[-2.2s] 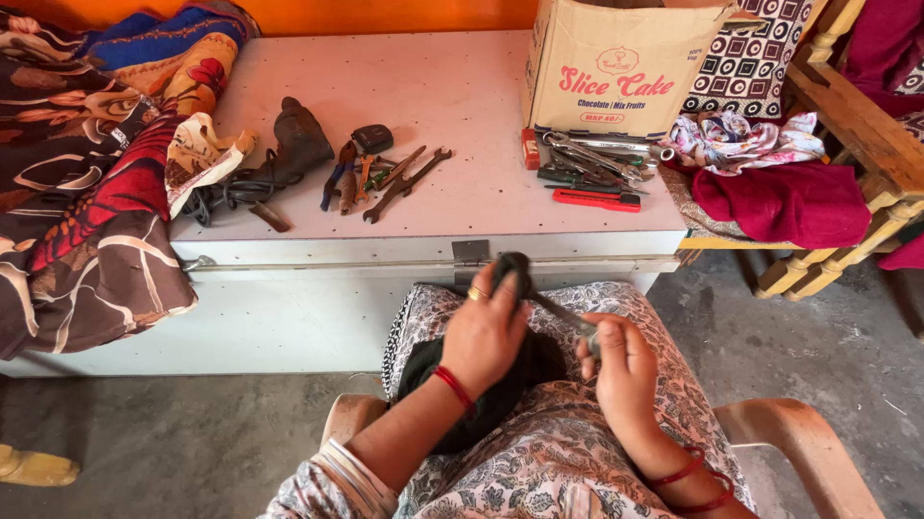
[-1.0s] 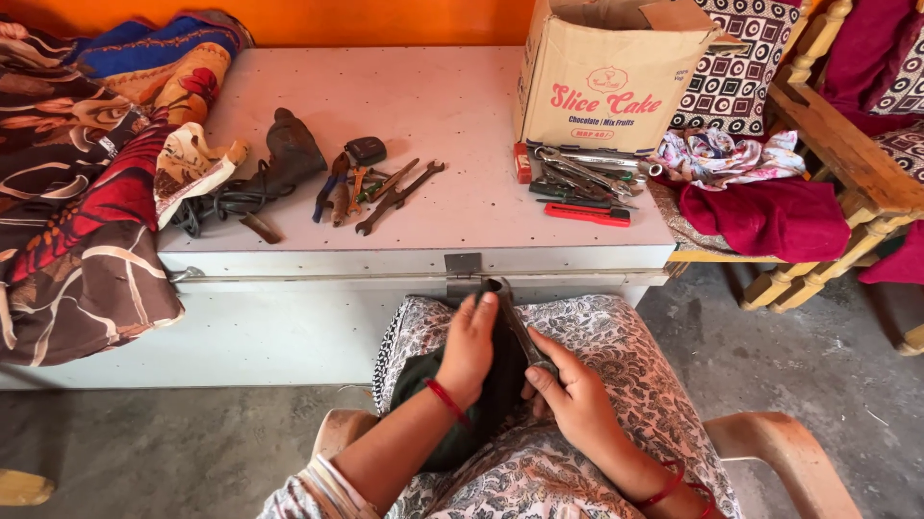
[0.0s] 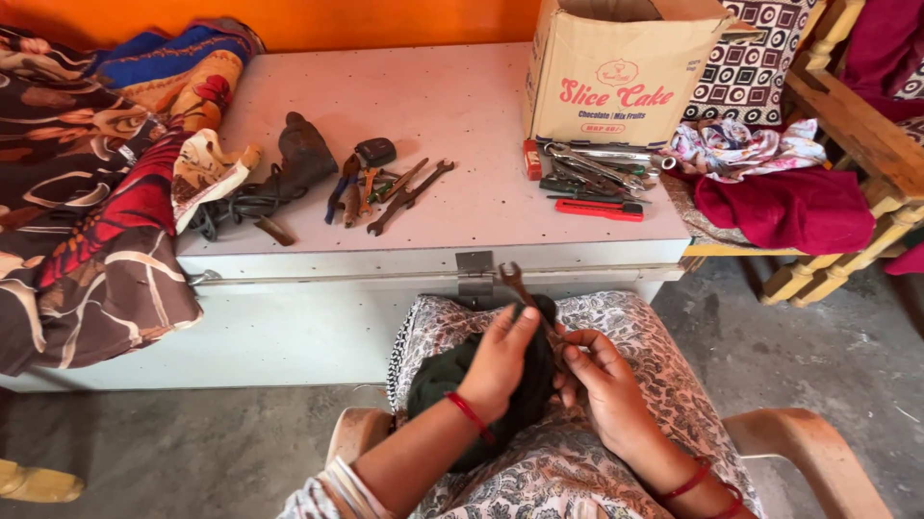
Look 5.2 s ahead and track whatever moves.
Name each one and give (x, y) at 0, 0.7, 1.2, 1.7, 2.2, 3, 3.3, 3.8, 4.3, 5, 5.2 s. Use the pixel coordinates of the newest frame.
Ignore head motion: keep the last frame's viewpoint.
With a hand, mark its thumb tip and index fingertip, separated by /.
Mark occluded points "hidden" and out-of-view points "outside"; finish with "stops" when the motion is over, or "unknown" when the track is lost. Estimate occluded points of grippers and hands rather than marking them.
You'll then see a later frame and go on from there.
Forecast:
dark cleaning cloth: (484, 389) (491, 402) (472, 383) (470, 381) (468, 394) (462, 384) (477, 389) (476, 393) (485, 394) stops
silver open-end wrench: (537, 314) (532, 328) (561, 368) (567, 367) (559, 365) (586, 343) (575, 340) (574, 341) (564, 340) stops
left hand: (533, 311)/(552, 324) (537, 333)/(538, 337) (565, 392)/(558, 378) (567, 396)/(557, 373) (536, 390)/(518, 383) (554, 375)/(573, 343) (525, 336)/(543, 312) (523, 337)/(541, 315) (496, 330)/(514, 304) (529, 338)/(519, 330) (522, 343)/(505, 331)
right hand: (573, 348)/(563, 343) (559, 357)/(553, 348) (562, 362)/(562, 368) (575, 358)/(573, 361) (579, 350)/(575, 366) (591, 344)/(590, 335) (593, 348)/(588, 343) (591, 353)/(589, 347) (589, 355)/(589, 347) (599, 346)/(594, 341) (595, 347)/(590, 343)

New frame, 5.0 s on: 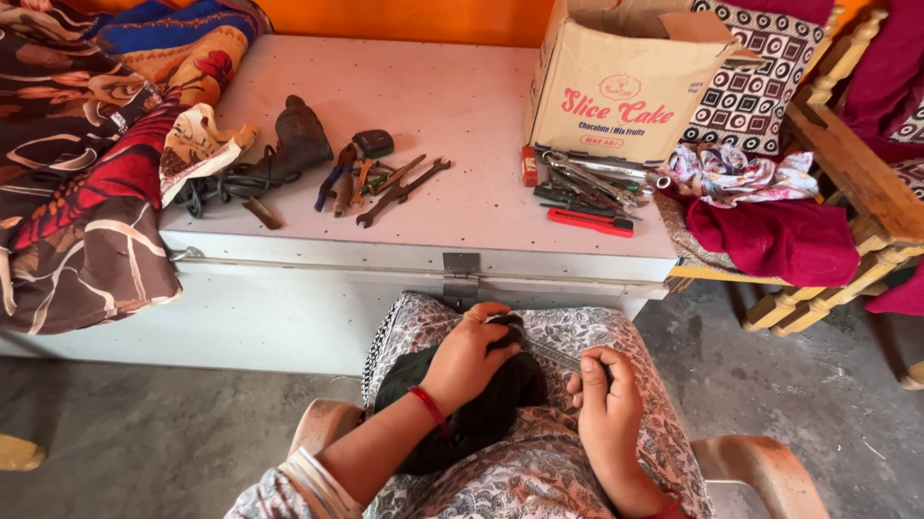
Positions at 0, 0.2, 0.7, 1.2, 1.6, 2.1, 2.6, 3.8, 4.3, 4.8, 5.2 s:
dark cleaning cloth: (469, 404) (468, 401) (448, 389) (448, 392) (453, 402) (471, 401) (461, 408) (465, 402) (469, 401) (469, 411) (438, 388)
silver open-end wrench: (554, 355) (551, 357) (539, 359) (565, 353) (560, 351) (555, 349) (541, 370) (542, 354) (552, 348) (518, 346) (543, 385)
left hand: (516, 348)/(506, 339) (509, 352)/(493, 339) (556, 416)/(585, 390) (504, 357)/(528, 327) (497, 351)/(530, 320) (478, 333)/(501, 312) (499, 351)/(519, 330) (475, 340)/(489, 307) (468, 327)/(475, 298) (514, 334)/(521, 332) (546, 411)/(538, 395)
right hand: (585, 363)/(580, 357) (581, 363)/(576, 358) (584, 369)/(571, 356) (598, 360)/(585, 357) (594, 362)/(582, 358) (593, 365)/(583, 359) (552, 379)/(541, 374) (569, 374)/(560, 365) (584, 374)/(573, 364) (539, 391)/(541, 366) (553, 375)/(548, 367)

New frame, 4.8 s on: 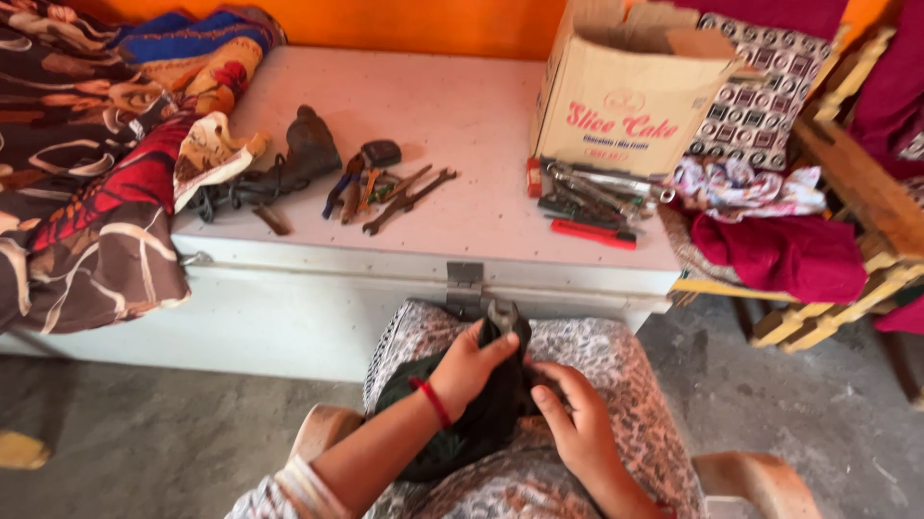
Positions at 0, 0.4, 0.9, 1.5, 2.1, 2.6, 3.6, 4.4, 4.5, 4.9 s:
dark cleaning cloth: (469, 411) (439, 388) (441, 387) (475, 391) (520, 447) (560, 466) (614, 467) (501, 423) (480, 418) (448, 398)
silver open-end wrench: (517, 346) (542, 385) (549, 395) (631, 229) (649, 220) (719, 251) (840, 284) hidden hidden hidden
dark rusty open-end wrench: (387, 213) (387, 213) (387, 213) (387, 213) (387, 213) (387, 213) (524, 224) (580, 302) (563, 343) (544, 342)
left hand: (515, 335)/(522, 334) (546, 412)/(538, 396) (531, 430)/(518, 402) (504, 300)/(496, 286) (518, 405)/(516, 388) (564, 471)/(559, 437) (630, 412)/(631, 415) (540, 345)/(540, 329) (515, 331)/(518, 319) (547, 392)/(563, 369)
right hand: (539, 392)/(541, 367) (553, 377)/(548, 368) (559, 367)/(553, 368) (660, 228)/(645, 227) (696, 221)/(689, 219) (761, 266)/(755, 274) (540, 251)/(533, 243) (598, 314)/(601, 294) (578, 342)/(577, 334) (603, 337)/(548, 329)

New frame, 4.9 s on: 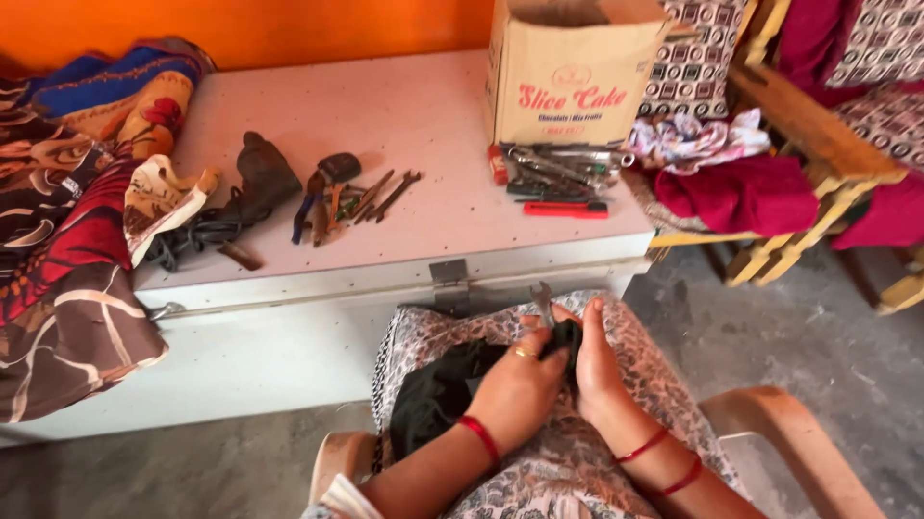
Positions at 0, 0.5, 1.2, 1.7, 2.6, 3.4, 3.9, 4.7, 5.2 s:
dark cleaning cloth: (455, 392) (469, 403) (461, 382) (459, 392) (473, 405) (457, 383) (451, 389) (477, 404) (484, 405)
dark rusty open-end wrench: (554, 326) (530, 343) (559, 330) (561, 346) (539, 337) (550, 331) (550, 335) stops
left hand: (554, 370)/(567, 343) (508, 322)/(519, 298) (539, 339)/(552, 325) (552, 340)/(542, 322) (523, 318)/(534, 285) (548, 350)/(568, 323) (541, 341)/(558, 310) (518, 313)/(528, 286) (509, 316)/(532, 283)
right hand: (602, 304)/(544, 304) (534, 353)/(520, 320) (609, 307)/(555, 311) (599, 318)/(550, 337) (592, 320)/(549, 312) (612, 313)/(560, 320) (606, 316)/(558, 317) (593, 319)/(546, 319) (597, 319)/(550, 316)

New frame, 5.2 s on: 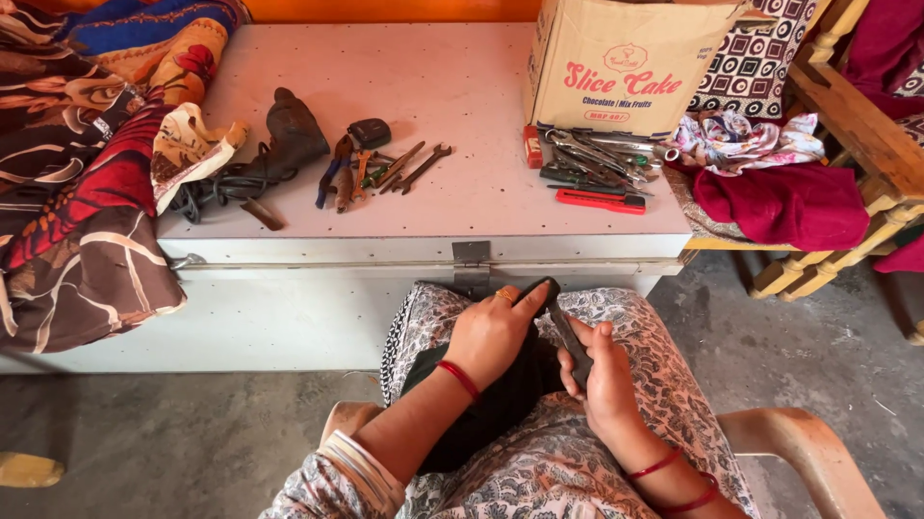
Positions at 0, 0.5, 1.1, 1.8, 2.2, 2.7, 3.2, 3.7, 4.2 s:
dark cleaning cloth: (488, 401) (486, 398) (482, 400) (484, 383) (481, 401) (484, 398) stops
dark rusty open-end wrench: (567, 334) (566, 331) (570, 338) (545, 328) (552, 319) (549, 313) (548, 317) stops
left hand: (520, 314)/(546, 282) (520, 309)/(542, 278) (532, 323)/(554, 293) (513, 287)/(519, 270) (520, 308)/(530, 281) (517, 309)/(536, 278) (509, 297)/(528, 273) (496, 290)/(514, 267) (507, 301)/(525, 278)
right hand: (608, 324)/(560, 317) (609, 325)/(560, 317) (611, 325)/(561, 319) (549, 359)/(543, 314) (568, 333)/(555, 347) (563, 339)/(551, 321) stops

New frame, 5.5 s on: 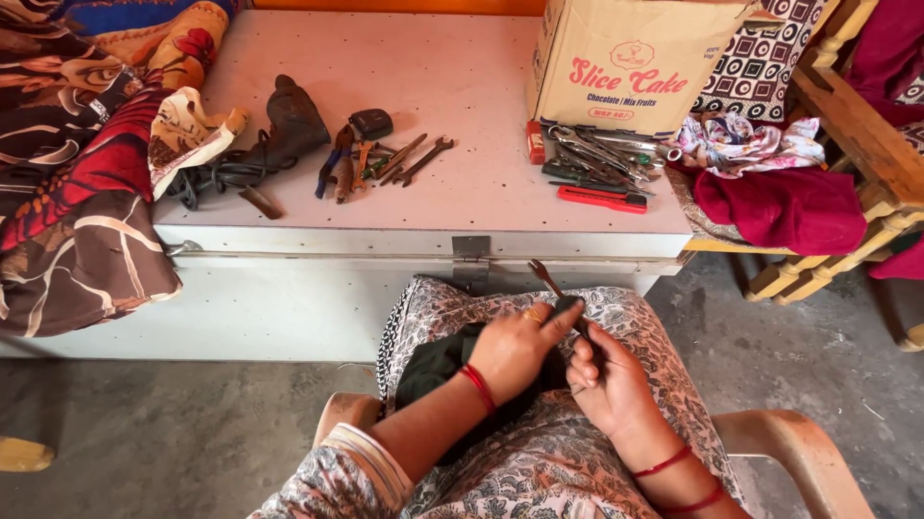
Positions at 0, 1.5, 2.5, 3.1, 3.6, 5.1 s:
dark cleaning cloth: (455, 375) (455, 370) (482, 387) (484, 395) (484, 396) (481, 382)
dark rusty open-end wrench: (569, 308) (584, 329) (556, 336) (567, 327) (561, 337) (541, 318)
left hand: (541, 336)/(576, 300) (563, 353)/(590, 336) (541, 313)/(550, 313) (531, 309)/(540, 285) (536, 336)/(539, 324) (499, 264)/(501, 261)
right hand: (596, 326)/(586, 329) (570, 351)/(559, 341) (553, 357)/(545, 356) (562, 347)/(552, 346) (559, 355)/(546, 356) (563, 342)/(548, 345)

